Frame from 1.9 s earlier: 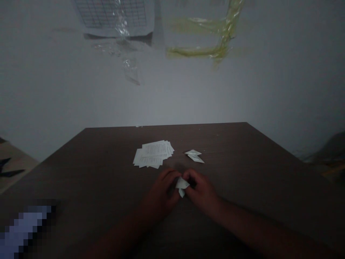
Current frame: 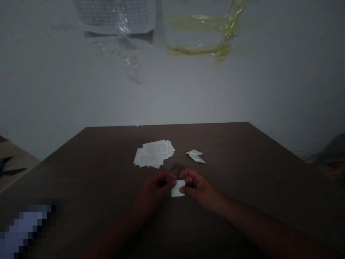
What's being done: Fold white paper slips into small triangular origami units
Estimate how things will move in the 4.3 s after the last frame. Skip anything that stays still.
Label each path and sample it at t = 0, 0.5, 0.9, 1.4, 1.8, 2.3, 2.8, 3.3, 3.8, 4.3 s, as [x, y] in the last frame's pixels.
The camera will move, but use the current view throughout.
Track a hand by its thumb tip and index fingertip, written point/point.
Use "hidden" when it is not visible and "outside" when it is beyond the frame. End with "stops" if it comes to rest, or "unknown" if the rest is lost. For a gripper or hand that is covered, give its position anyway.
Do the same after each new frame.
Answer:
small folded white paper boat: [178, 189] [179, 200] [180, 199] [180, 195] [178, 186] [179, 183] [178, 183] [179, 182] stops
left hand: [172, 181]/[174, 182] [174, 192]/[178, 194] [171, 206]/[180, 199] [171, 195]/[173, 198] [171, 184]/[172, 186] [174, 184]/[172, 186] [174, 185]/[172, 189] [173, 181]/[168, 185] [174, 182]/[167, 186] [171, 179]/[168, 183]
right hand: [177, 191]/[178, 180] [181, 194]/[180, 194] [185, 206]/[181, 202] [182, 190]/[185, 196] [179, 185]/[180, 186] [179, 182]/[181, 182] [179, 184]/[181, 184] [179, 182]/[186, 183] [180, 182]/[188, 182] [183, 181]/[188, 182]

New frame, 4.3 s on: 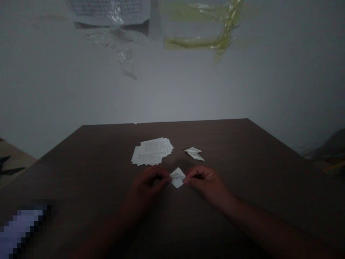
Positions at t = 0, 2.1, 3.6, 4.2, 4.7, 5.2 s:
small folded white paper boat: [177, 178] [182, 185] [182, 189] [179, 180] [179, 178] [178, 177]
left hand: [169, 178]/[166, 181] [178, 186]/[174, 185] [179, 187]/[175, 185] [175, 183]/[176, 188] [175, 184]/[170, 187] [175, 181]/[168, 184]
right hand: [181, 180]/[187, 180] [179, 179]/[180, 183] [175, 184]/[179, 188] [176, 183]/[179, 182] [177, 182]/[182, 181] [178, 186]/[181, 180]

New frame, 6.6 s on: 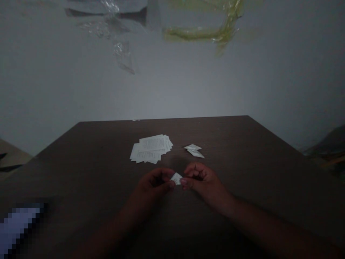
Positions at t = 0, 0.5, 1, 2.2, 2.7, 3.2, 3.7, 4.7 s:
small folded white paper boat: [176, 178] [179, 179] [183, 183] [179, 179] [183, 181] [177, 179] [178, 182] [177, 187]
right hand: [178, 181]/[184, 175] [174, 180]/[181, 189] [174, 185]/[181, 190] [177, 182]/[177, 180] [183, 183]/[179, 181] [177, 184]/[175, 180] [175, 184]/[179, 181] [176, 187]/[179, 192]

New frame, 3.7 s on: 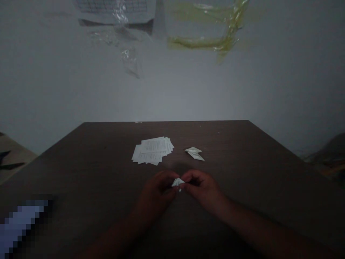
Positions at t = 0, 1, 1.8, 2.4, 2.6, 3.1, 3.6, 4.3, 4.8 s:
small folded white paper boat: [178, 183] [177, 188] [179, 194] [178, 192] [178, 190] [177, 185] [176, 183] [178, 187] [177, 183]
left hand: [181, 187]/[178, 180] [176, 194]/[179, 191] [177, 192]/[178, 197] [176, 191]/[176, 196] [175, 191]/[177, 195] [174, 185]/[174, 187] [175, 182]/[175, 185] [176, 187]/[175, 188] [174, 182]/[173, 184]
right hand: [176, 185]/[180, 182] [177, 188]/[180, 193] [177, 191]/[178, 199] [175, 191]/[178, 196] [176, 190]/[178, 195] [174, 185]/[177, 190] [174, 185]/[176, 187] [177, 187]/[179, 191] [174, 183]/[176, 186]

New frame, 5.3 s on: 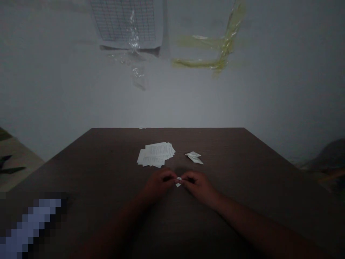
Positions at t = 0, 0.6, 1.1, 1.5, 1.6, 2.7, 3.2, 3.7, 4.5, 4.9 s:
small folded white paper boat: [178, 181] [181, 179] [180, 172] [180, 176] [180, 178] [179, 179] [180, 179] [180, 182] [177, 189] [178, 187]
left hand: [178, 179]/[176, 184] [178, 177]/[176, 182] [174, 170]/[170, 173] [174, 179]/[176, 176] [175, 182]/[177, 178] [179, 180]/[174, 174] [177, 182]/[175, 185] unknown
right hand: [177, 181]/[179, 185] [179, 178]/[180, 180] [184, 171]/[187, 175] [182, 177]/[186, 178] [182, 177]/[185, 178] [181, 175]/[183, 175] [177, 181]/[180, 176] [181, 178]/[181, 178] [176, 189]/[179, 197] [179, 187]/[178, 186]

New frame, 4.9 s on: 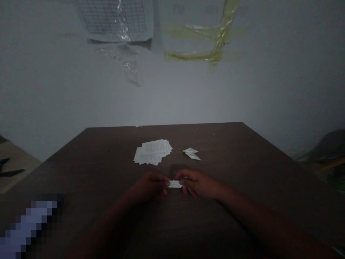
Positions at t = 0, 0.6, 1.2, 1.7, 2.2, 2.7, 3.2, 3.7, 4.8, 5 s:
small folded white paper boat: [175, 184] [182, 156] stops
white printed paper slip: [153, 157] [153, 157] [154, 155] [155, 156] [161, 160] [174, 175] [174, 178] [173, 179] [174, 178] [176, 181]
left hand: [175, 184]/[169, 190] [156, 164]/[159, 159] [163, 157]/[165, 155] [161, 156]/[164, 151] [164, 162]/[170, 158] [172, 181]/[176, 177] [163, 189]/[173, 183] [163, 188]/[171, 181] [161, 195]/[170, 182] [160, 196]/[170, 182]
right hand: [176, 184]/[176, 183] [182, 163]/[184, 156] [179, 177]/[173, 177] [178, 180]/[175, 183] [181, 176]/[175, 172] [182, 175]/[176, 174] [185, 177]/[174, 170] [183, 175]/[177, 175] [180, 184]/[178, 185] [179, 184]/[176, 184]

